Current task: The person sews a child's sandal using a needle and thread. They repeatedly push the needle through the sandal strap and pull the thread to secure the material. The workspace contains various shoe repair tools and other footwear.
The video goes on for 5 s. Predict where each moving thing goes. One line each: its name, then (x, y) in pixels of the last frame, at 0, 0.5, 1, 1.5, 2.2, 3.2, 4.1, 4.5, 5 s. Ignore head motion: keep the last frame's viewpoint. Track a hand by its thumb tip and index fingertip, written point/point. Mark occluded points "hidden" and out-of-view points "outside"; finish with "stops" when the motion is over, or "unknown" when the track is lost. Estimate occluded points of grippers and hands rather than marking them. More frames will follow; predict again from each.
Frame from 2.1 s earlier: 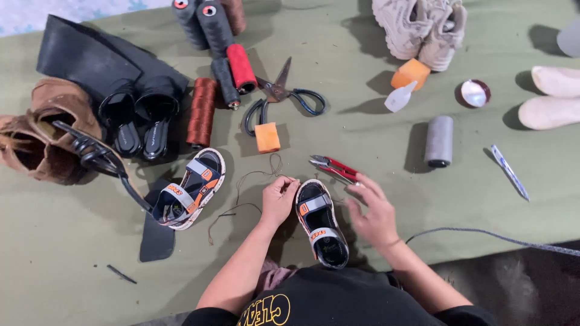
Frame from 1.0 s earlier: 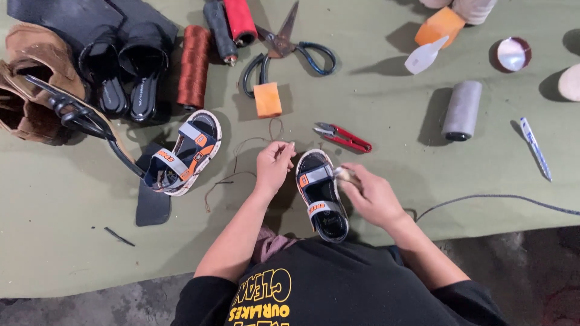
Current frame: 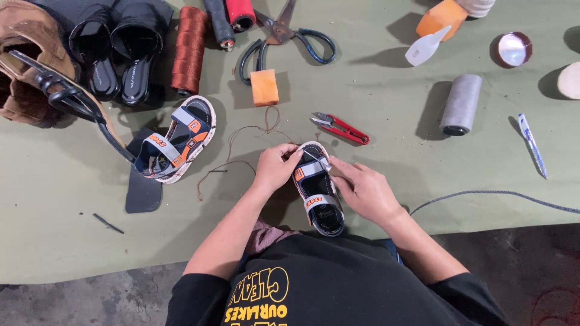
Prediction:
left hand: (301, 153)/(301, 150) (300, 156)/(300, 152) (299, 156)/(300, 153) (297, 158)/(299, 154) (296, 159)/(297, 155) (290, 138)/(290, 142) (291, 137)/(288, 137) (298, 158)/(295, 134) (302, 162)/(307, 162)
right hand: (338, 179)/(333, 161) (337, 177)/(328, 163) (335, 177)/(328, 164) (326, 178)/(320, 165) (326, 173)/(319, 161) (327, 174)/(318, 161) (328, 174)/(320, 161) (329, 175)/(321, 161) (330, 178)/(321, 166)

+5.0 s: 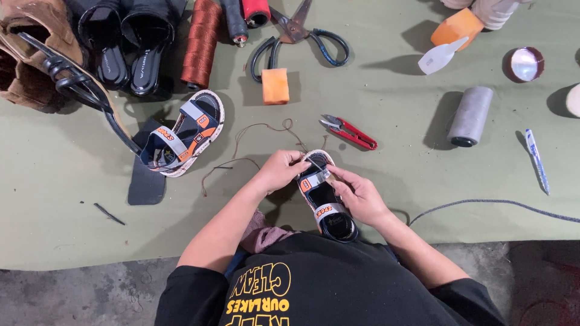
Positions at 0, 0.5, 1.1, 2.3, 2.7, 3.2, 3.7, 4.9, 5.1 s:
wooden-handled stitching awl: (331, 178) (333, 185) (342, 191) (340, 182) (341, 186) (343, 184) (352, 180) (377, 162) (377, 162)
left hand: (308, 163)/(312, 163) (307, 167)/(312, 163) (306, 167)/(311, 155) (308, 157)/(305, 161) (309, 158)/(309, 158) (315, 161)/(312, 160) (307, 160)/(306, 160) (297, 161)/(298, 160) (291, 159)/(293, 164)
right hand: (335, 182)/(327, 168) (342, 188)/(333, 176) (347, 199)/(338, 186) (347, 188)/(342, 172) (346, 191)/(340, 173) (347, 189)/(341, 172) (353, 183)/(348, 167) (318, 162)/(324, 160) (317, 164)/(324, 163)

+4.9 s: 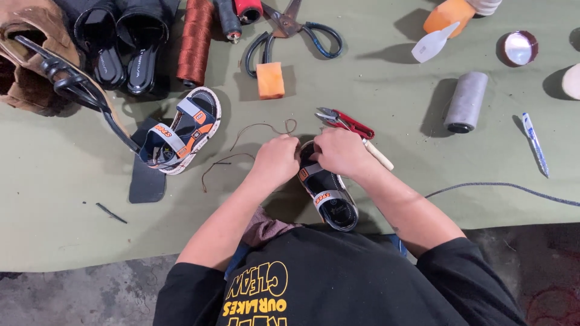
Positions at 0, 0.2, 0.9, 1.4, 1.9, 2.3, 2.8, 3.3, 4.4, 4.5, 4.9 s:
strand of brown thread: (276, 130) (276, 131) (295, 149) (301, 147) (301, 146) (296, 148) (295, 141) (295, 138) (313, 123) (325, 130) (294, 138)
left hand: (295, 155)/(296, 154) (289, 153)/(291, 158) (286, 153)/(280, 157) (288, 138)/(285, 144) (293, 137)/(289, 145) (293, 154)/(289, 159) (292, 148)/(298, 145) (290, 146)/(302, 144) (316, 112)/(318, 111) (329, 117)/(332, 118) (288, 140)/(286, 150)
right hand: (316, 155)/(322, 153) (315, 157)/(322, 156) (308, 150)/(309, 151) (307, 155)/(306, 153) (305, 154)/(306, 150) (306, 151)/(310, 156) (307, 153)/(307, 150) (308, 141)/(312, 142) (305, 140)/(305, 130) (307, 148)/(307, 151) (329, 150)/(322, 151)

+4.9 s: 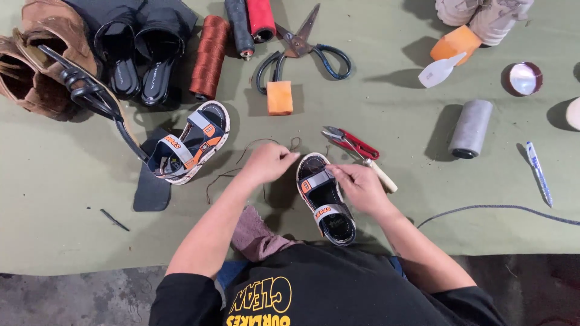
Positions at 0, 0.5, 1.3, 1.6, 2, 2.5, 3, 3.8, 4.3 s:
wooden-handled stitching awl: (379, 173) (379, 173) (379, 173) (379, 173) (379, 173) (379, 173) (375, 160) (371, 167) (344, 189)
strand of brown thread: (300, 154) (299, 143) (294, 138) (289, 136) (285, 126) (285, 126) (284, 125) (276, 140) (273, 134)
left hand: (294, 156)/(291, 165) (295, 138)/(298, 141) (295, 124)/(286, 111) (300, 160)/(300, 163) (303, 156)/(305, 155) (306, 154)/(307, 156) (303, 157)/(303, 150) (186, 146)/(175, 138) (309, 163)/(306, 149)
right hand: (334, 168)/(327, 168) (322, 179)/(316, 175) (347, 164)/(328, 169) (364, 161)/(345, 166) (317, 183)/(319, 165) (316, 184)/(317, 172) (360, 149)/(350, 149) (363, 173)/(371, 159) (338, 199)/(339, 176)

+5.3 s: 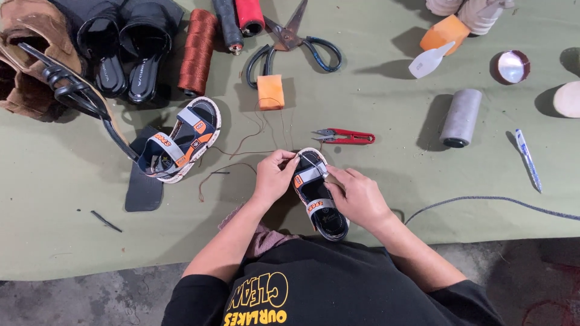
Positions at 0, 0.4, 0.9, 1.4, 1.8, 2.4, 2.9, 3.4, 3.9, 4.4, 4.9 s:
wooden-handled stitching awl: (328, 176) (327, 175) (328, 173) (327, 172) (326, 168) (317, 166) (319, 167) (320, 169) (322, 167) (322, 172) (319, 172)
left hand: (296, 159)/(296, 155) (296, 160)/(296, 155) (296, 160)/(296, 156) (296, 159)/(296, 155) (297, 160)/(296, 155) (296, 162)/(294, 158) (297, 160)/(296, 155) (280, 150)/(278, 153) (297, 226)/(294, 229) (279, 153)/(280, 158) (293, 143)/(293, 143)
right hand: (329, 186)/(327, 172) (328, 184)/(326, 170) (330, 182)/(327, 169) (330, 183)/(327, 170) (329, 182)/(325, 169) (320, 179)/(313, 168) (323, 172)/(318, 164) (324, 174)/(318, 164) (326, 173)/(319, 162) (325, 178)/(319, 164) (321, 179)/(316, 165)

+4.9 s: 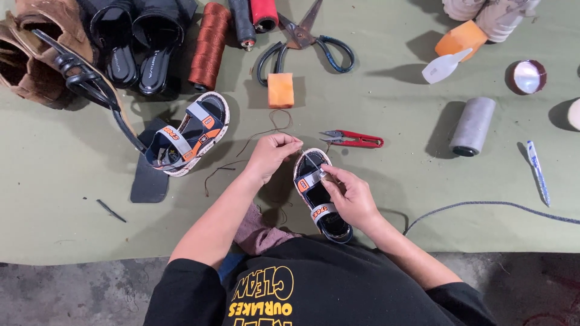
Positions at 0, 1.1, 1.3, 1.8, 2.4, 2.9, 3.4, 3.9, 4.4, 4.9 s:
wooden-handled stitching awl: (326, 176) (327, 177) (328, 177) (328, 178) (330, 185) (333, 192) (342, 203) (344, 199) (347, 193) (350, 185)
strand of brown thread: (276, 129) (281, 126) (283, 124) (280, 127) (284, 140) (284, 140) (281, 144) (281, 144) (278, 142) (273, 141)
left hand: (301, 144)/(301, 143) (302, 140)/(302, 142) (298, 145)/(295, 143) (300, 154)/(298, 133) (310, 169)/(315, 167) (308, 173)/(309, 161) (308, 174)/(310, 163) (307, 174)/(303, 158) (309, 170)/(308, 157) (313, 158)/(312, 158)
right hand: (327, 181)/(322, 167) (327, 182)/(322, 169) (328, 183)/(324, 168) (328, 182)/(325, 169) (332, 190)/(326, 179) (335, 198)/(328, 185) (343, 204)/(336, 192) (348, 202)/(342, 188) (352, 198)/(347, 182) (348, 191)/(345, 176)

